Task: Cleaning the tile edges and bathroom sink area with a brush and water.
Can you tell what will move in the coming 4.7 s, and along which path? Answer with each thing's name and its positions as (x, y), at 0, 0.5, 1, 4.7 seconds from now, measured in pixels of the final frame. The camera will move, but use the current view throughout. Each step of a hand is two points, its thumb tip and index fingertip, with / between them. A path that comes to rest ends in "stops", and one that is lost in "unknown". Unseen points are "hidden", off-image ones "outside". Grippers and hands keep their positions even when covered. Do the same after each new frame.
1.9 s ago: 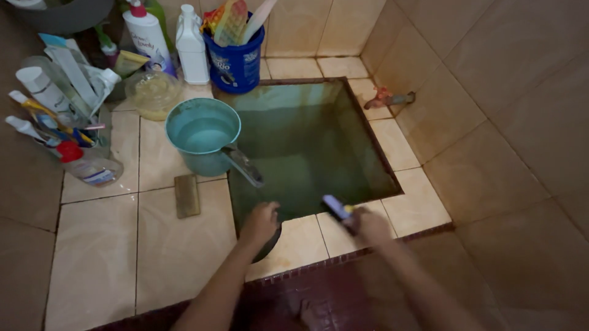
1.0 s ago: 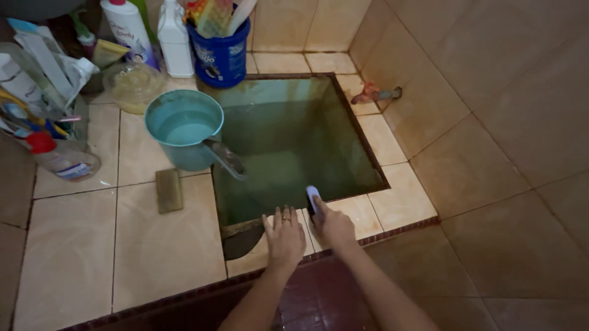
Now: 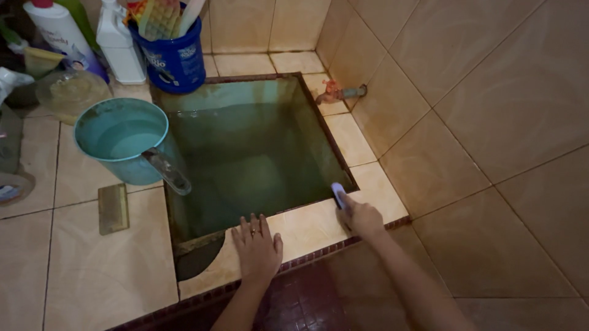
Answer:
purple long-handled brush with black bristles: (341, 200) (355, 217) (237, 214) (95, 213)
teal plastic water dipper: (124, 140) (124, 140) (124, 140) (294, 141)
left hand: (276, 235)/(258, 215) (279, 227)/(261, 208) (235, 196)/(230, 197) (183, 235)/(171, 208)
right hand: (340, 217)/(339, 195) (356, 229)/(354, 204) (241, 200)/(245, 185) (309, 151)/(296, 157)

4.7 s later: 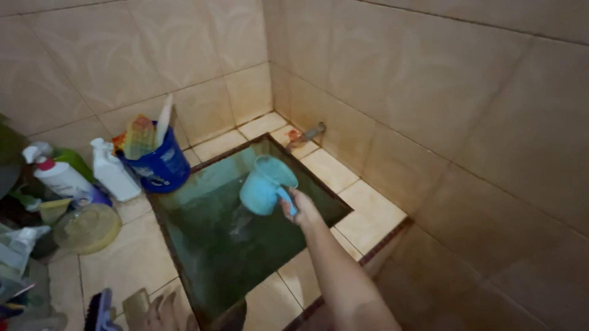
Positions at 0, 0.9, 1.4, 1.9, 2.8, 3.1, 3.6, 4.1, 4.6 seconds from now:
purple long-handled brush with black bristles: (101, 314) (101, 314) (101, 314) (101, 314) (101, 314) (126, 306) (106, 301) (149, 294) (149, 294)
teal plastic water dipper: (268, 185) (359, 203) (350, 249) (346, 227) (350, 224) (350, 224) hidden hidden hidden
clear bottle with red cap: (10, 315) (10, 315) (10, 315) (10, 315) (10, 315) (10, 315) (10, 315) (41, 304) (71, 246)
left hand: (192, 311)/(174, 287) (255, 312)/(246, 289) (301, 294)/(289, 272) (244, 320)/(232, 299) (164, 317)/(143, 309) outside/(128, 328) (115, 306)/(77, 314) (50, 300)/(25, 294) (49, 255)/(67, 245)
right hand: (288, 188)/(279, 198) (381, 212)/(388, 217) (376, 268)/(384, 256) (382, 223)/(383, 236) (193, 290)/(193, 280) (185, 274)/(186, 265) (118, 287)/(112, 271) (9, 306)/(16, 293) (53, 248)/(54, 235)

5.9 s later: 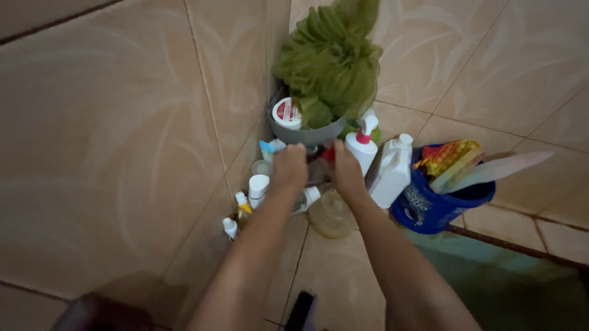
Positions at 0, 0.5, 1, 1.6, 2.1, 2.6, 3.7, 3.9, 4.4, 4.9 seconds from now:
purple long-handled brush with black bristles: (303, 314) (303, 314) (303, 314) (303, 314) (296, 309) outside outside outside outside outside
clear bottle with red cap: (320, 164) (309, 166) (313, 167) (309, 178) stops
pale yellow tube: hidden hidden hidden (331, 157) (334, 175) stops
round clear yellowish container: (332, 216) (332, 216) (332, 216) (332, 216) (332, 216) (328, 226) (319, 246) stops
left hand: (299, 154)/(300, 158) (304, 158)/(301, 159) (303, 157)/(307, 158) (321, 174)/(321, 177) (312, 329)/(293, 307) (304, 299)/(285, 274) outside outside outside outside
right hand: (321, 160)/(331, 144) (316, 162)/(321, 152) (324, 159)/(320, 150) (336, 189)/(330, 167) (338, 248)/(352, 226) (327, 248)/(334, 221) outside outside outside outside

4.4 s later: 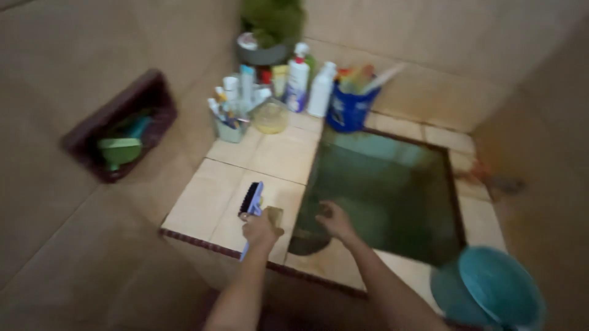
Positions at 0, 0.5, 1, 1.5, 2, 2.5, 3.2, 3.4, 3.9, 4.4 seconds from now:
purple long-handled brush with black bristles: (252, 206) (349, 231) (355, 248) (341, 239) (361, 238) (361, 238) (361, 238) (361, 238) (361, 238) (361, 249)
teal plastic water dipper: (488, 292) (488, 292) (488, 292) (471, 287) (429, 204) (375, 207) (313, 139) (301, 138) (307, 128) (309, 124)
small tan rectangular scrub block: (273, 219) (359, 260) (370, 272) (354, 267) (338, 262) hidden hidden hidden hidden hidden
left hand: (283, 233)/(266, 208) (359, 275)/(354, 248) (376, 300)/(369, 256) (372, 262)/(361, 240) (321, 221)/(310, 207) (297, 213)/(288, 199) (292, 185)/(284, 172) (277, 187)/(266, 175) (227, 221)/(202, 213) (237, 250)/(222, 243)
right hand: (316, 217)/(321, 202) (377, 252)/(388, 236) (439, 286)/(453, 275) (467, 309)/(477, 319) (429, 229)/(430, 236) (388, 221)/(392, 223) (335, 157)/(335, 152) (324, 156)/(326, 153) (324, 138)/(321, 147) (351, 229)/(372, 232)

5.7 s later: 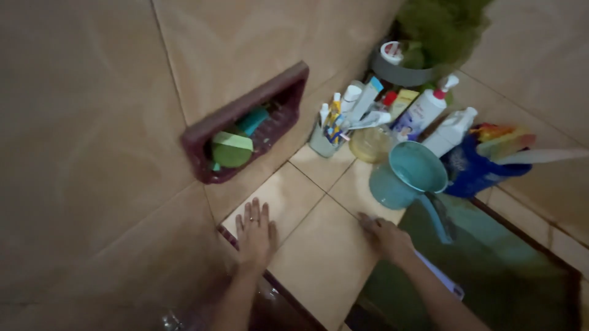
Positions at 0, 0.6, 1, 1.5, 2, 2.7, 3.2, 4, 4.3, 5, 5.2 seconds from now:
purple long-handled brush with black bristles: (396, 244) (358, 206) (368, 216) (345, 212) (345, 216) (319, 184) (333, 195) (288, 173) (281, 179) (273, 192) (266, 192)
left hand: (272, 224)/(264, 204) (273, 220)/(263, 204) (273, 221)/(264, 204) (273, 223)/(264, 208) (275, 223)/(266, 207) (275, 223)/(266, 206) (275, 222)/(266, 208) (267, 212)/(261, 204) (247, 222)/(245, 212) (215, 238)/(216, 223) (210, 238)/(211, 221)
right hand: (368, 235)/(358, 216) (336, 204)/(330, 188) (352, 216)/(346, 198) (348, 187)/(352, 185) (346, 207)/(350, 198) (316, 179)/(316, 165) (321, 187)/(321, 177) (293, 162)/(289, 164) (286, 164)/(288, 160) (275, 176)/(273, 181) (278, 170)/(281, 173)

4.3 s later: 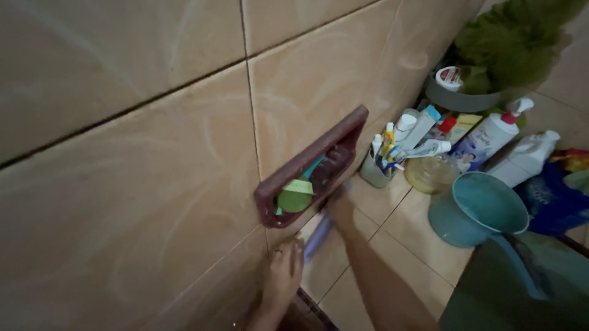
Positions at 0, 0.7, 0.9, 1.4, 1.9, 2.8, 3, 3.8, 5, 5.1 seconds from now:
purple long-handled brush with black bristles: (331, 210) (323, 221) (315, 220) (278, 269) (270, 285) (317, 230) (333, 210) (332, 208) (335, 195) (319, 217)
left hand: (299, 254)/(296, 244) (269, 271)/(270, 256) (265, 271)/(266, 254) (256, 276)/(260, 257) (255, 286)/(255, 265) (258, 286)/(256, 265) (259, 283)/(257, 263) (270, 281)/(270, 259) (270, 277)/(269, 257) (270, 276)/(269, 256)
right hand: (335, 192)/(336, 188) (324, 204)/(321, 209) (326, 197)/(329, 199) (288, 241)/(296, 235) (272, 272)/(282, 250) (321, 210)/(320, 205) (334, 199)/(327, 197) (335, 196)/(329, 191) (336, 194)/(341, 182) (328, 206)/(337, 189)

